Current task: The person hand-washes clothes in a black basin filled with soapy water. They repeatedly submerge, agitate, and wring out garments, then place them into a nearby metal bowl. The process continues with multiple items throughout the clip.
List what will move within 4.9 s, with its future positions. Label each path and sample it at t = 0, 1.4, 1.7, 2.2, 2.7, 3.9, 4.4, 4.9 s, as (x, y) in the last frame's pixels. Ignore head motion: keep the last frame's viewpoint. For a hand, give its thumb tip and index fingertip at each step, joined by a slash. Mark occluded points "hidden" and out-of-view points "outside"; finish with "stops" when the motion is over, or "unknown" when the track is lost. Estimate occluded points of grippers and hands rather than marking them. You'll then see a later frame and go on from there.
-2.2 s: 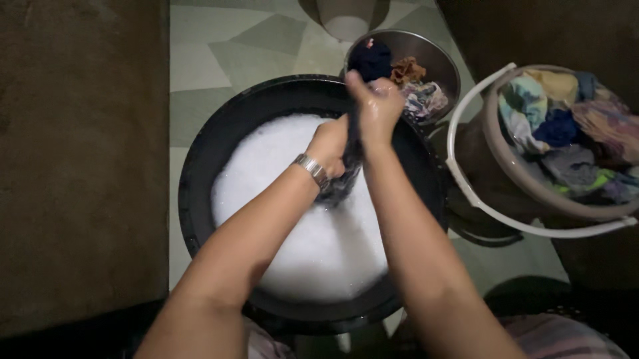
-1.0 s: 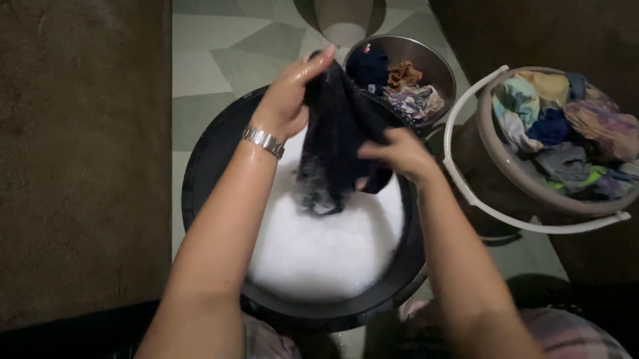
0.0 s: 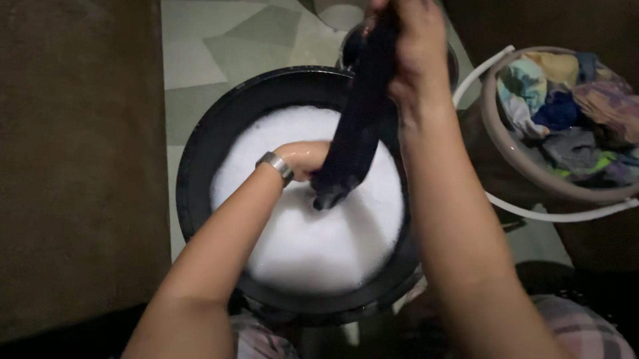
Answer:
dark underwear with pink waistband: (361, 115) (348, 125) (338, 127) (339, 160) (348, 108) (335, 154) (330, 167) (325, 171)
left hand: (351, 163)/(353, 167) (335, 84)/(354, 91) (300, 71)/(322, 81) (336, 104)/(349, 113) (286, 42)/(315, 63) (330, 117)/(339, 122) (315, 116)/(328, 127) (313, 164)/(311, 165)
right hand: (390, 12)/(374, 28) (380, 67)/(370, 80) (357, 131)/(357, 107) (330, 85)/(336, 82) (401, 77)/(389, 94) (323, 99)/(328, 109) (291, 116)/(303, 127) (370, 178)/(365, 180)

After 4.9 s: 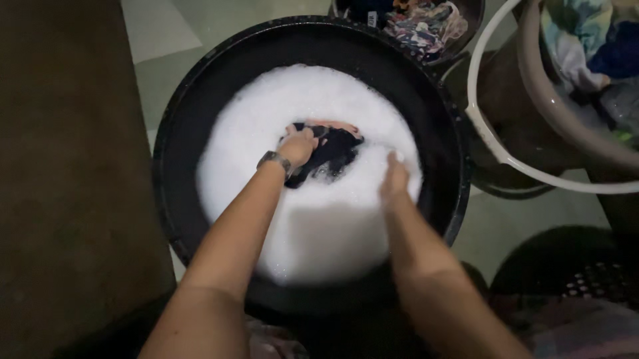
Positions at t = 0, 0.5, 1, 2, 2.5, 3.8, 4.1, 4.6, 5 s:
dark underwear with pink waistband: (327, 150) (325, 125) (339, 130) (337, 124) (324, 131) (363, 119) (364, 114) (323, 152) (340, 127)
left hand: (314, 144)/(312, 144) (309, 63)/(316, 65) (330, 92)/(341, 98) (317, 51)/(326, 85) (318, 88)/(331, 87) (291, 97)/(282, 88) (316, 62)/(333, 66) (364, 99)/(362, 103) (339, 24)/(351, 47)
right hand: (379, 152)/(373, 155) (322, 123)/(326, 112) (321, 59)/(335, 68) (369, 95)/(371, 81) (310, 65)/(325, 71) unknown

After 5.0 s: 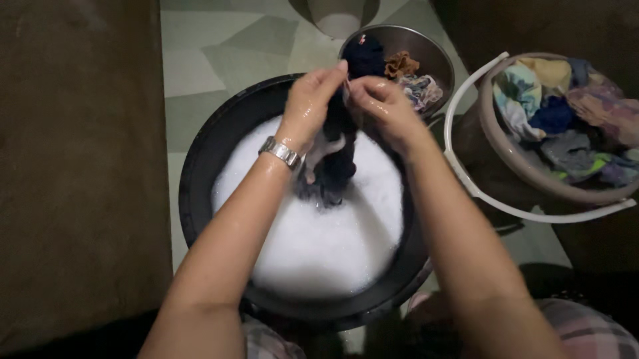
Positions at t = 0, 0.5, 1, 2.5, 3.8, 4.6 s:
dark underwear with pink waistband: (334, 145) (330, 133) (332, 182) (346, 144) (335, 147) (349, 97)
left hand: (338, 68)/(346, 86) (347, 95)/(343, 99) (309, 205)/(312, 192) (311, 101)/(297, 104) (330, 93)/(339, 103) (357, 131)/(350, 108)
right hand: (360, 85)/(352, 90) (370, 94)/(374, 85) (344, 196)/(344, 177) (390, 150)/(400, 119) (318, 63)/(323, 72) (366, 13)/(366, 10)

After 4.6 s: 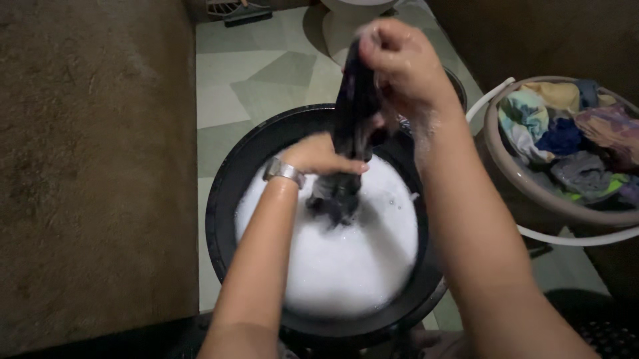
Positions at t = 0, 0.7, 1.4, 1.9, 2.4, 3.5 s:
dark underwear with pink waistband: (354, 125) (334, 151) (360, 126) (336, 133) (345, 170) (354, 161)
left hand: (363, 153)/(357, 133) (327, 116)/(337, 118) (372, 163)/(377, 152) (310, 97)/(327, 94) (339, 120)/(344, 130) (349, 111)/(359, 121)
right hand: (363, 60)/(364, 56) (322, 96)/(332, 101) (367, 58)/(361, 68) (360, 124)/(353, 112) (318, 105)/(331, 117) (331, 85)/(349, 103)

